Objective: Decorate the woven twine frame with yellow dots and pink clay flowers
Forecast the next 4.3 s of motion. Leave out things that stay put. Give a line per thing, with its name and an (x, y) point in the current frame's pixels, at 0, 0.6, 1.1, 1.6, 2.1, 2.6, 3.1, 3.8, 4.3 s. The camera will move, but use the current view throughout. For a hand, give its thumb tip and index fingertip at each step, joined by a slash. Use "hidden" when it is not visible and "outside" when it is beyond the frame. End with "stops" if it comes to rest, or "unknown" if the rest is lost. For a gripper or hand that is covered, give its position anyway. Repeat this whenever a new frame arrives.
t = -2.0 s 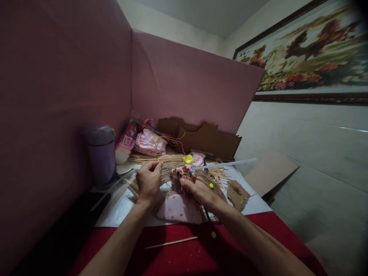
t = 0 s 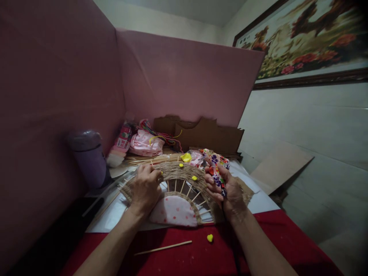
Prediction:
left hand: (156, 176)/(161, 178) (159, 176)/(162, 178) (160, 178)/(162, 179) (163, 175)/(161, 179) (161, 175)/(162, 178) (159, 176)/(163, 176) (159, 176)/(164, 175) (158, 175)/(163, 174) (177, 180)/(172, 188)

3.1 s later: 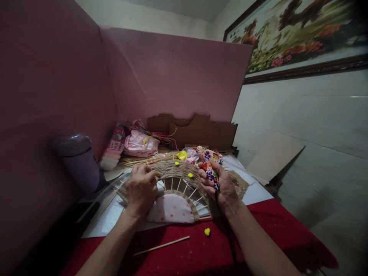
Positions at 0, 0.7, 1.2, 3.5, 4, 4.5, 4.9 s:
floral-patterned hot glue gun: (209, 160) (210, 161) (209, 160) hidden (240, 186) (242, 195) (242, 195)
yellow clay lump: (207, 232) (207, 232) (207, 232) hidden hidden (190, 195) (191, 195)
left hand: (153, 176)/(159, 175) (153, 175)/(158, 174) (171, 179)/(167, 187) (206, 218)/(200, 225) (201, 212)/(200, 219) (191, 193)/(187, 195) (189, 190)/(187, 192)

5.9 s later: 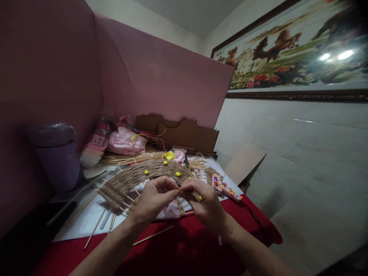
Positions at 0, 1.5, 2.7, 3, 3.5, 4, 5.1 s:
yellow clay lump: (181, 191) (193, 157) (194, 167) (195, 170) (194, 168) (193, 170) (178, 223)
small yellow clay dot: hidden (167, 178) (170, 185) (171, 186) (174, 193) (168, 181) hidden
left hand: (183, 191)/(178, 192) (170, 177)/(169, 176) (172, 178)/(169, 185) (178, 186)/(174, 184) (181, 192)/(178, 192) (171, 174)/(170, 188) (177, 186)/(172, 189)
right hand: (183, 193)/(181, 194) (193, 156)/(193, 159) (200, 161)/(199, 166) (198, 164)/(198, 162) (197, 164)/(196, 163) (197, 166)/(194, 168) (201, 222)/(190, 221)

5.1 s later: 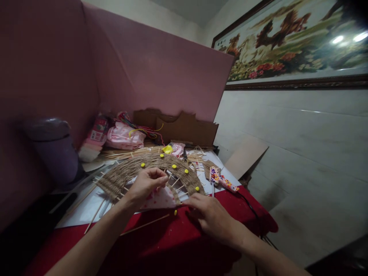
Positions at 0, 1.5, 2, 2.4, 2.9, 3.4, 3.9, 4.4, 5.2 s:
floral-patterned hot glue gun: (218, 178) (234, 164) (163, 156) (134, 163) (131, 164) (129, 164) (129, 165) (130, 164) (135, 161)
left hand: (171, 177)/(166, 181) (164, 165)/(158, 173) (108, 152)/(106, 161) (118, 156)/(116, 165) (120, 157)/(119, 164) stops
right hand: (195, 211)/(184, 211) (230, 174)/(226, 169) (167, 169)/(167, 180) (138, 173)/(144, 180) (136, 172)/(142, 182) (134, 173)/(140, 184) (135, 173)/(142, 183) (135, 172)/(142, 182) (138, 168)/(138, 176)

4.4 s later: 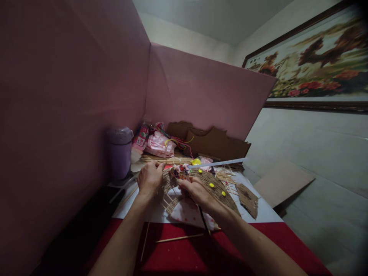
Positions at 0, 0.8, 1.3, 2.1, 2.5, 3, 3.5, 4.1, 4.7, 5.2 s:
floral-patterned hot glue gun: (180, 173) (184, 171) (208, 167) (220, 169) (218, 170) (219, 170) (219, 170) (219, 169) (220, 169) (224, 168)
left hand: (165, 163)/(162, 169) (165, 163)/(162, 169) (165, 166)/(161, 169) (167, 171)/(165, 170) (166, 171)/(166, 171) (165, 172)/(165, 172) (166, 173)/(164, 172) (167, 170)/(163, 171) (169, 171)/(164, 171) (165, 163)/(161, 163)
right hand: (178, 180)/(184, 192) (182, 177)/(180, 184) (209, 175)/(200, 179) (222, 179)/(212, 182) (219, 179)/(211, 181) (219, 180)/(211, 181) (219, 180)/(210, 180) (220, 180)/(211, 181) (220, 179)/(210, 180) (224, 176)/(215, 176)

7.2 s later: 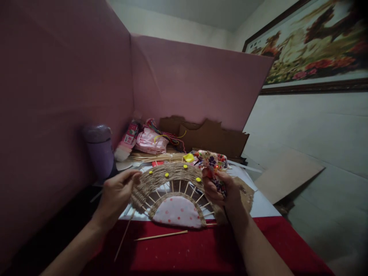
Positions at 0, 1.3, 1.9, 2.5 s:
floral-patterned hot glue gun: (211, 163) (161, 185) (153, 191) (150, 192)
left hand: (140, 174)/(142, 174) (129, 178)/(128, 184) (127, 176)/(126, 184) (125, 175)/(124, 184)
right hand: (217, 173)/(205, 176) (158, 197)/(167, 211) (150, 205)/(159, 213) (146, 205)/(156, 217)

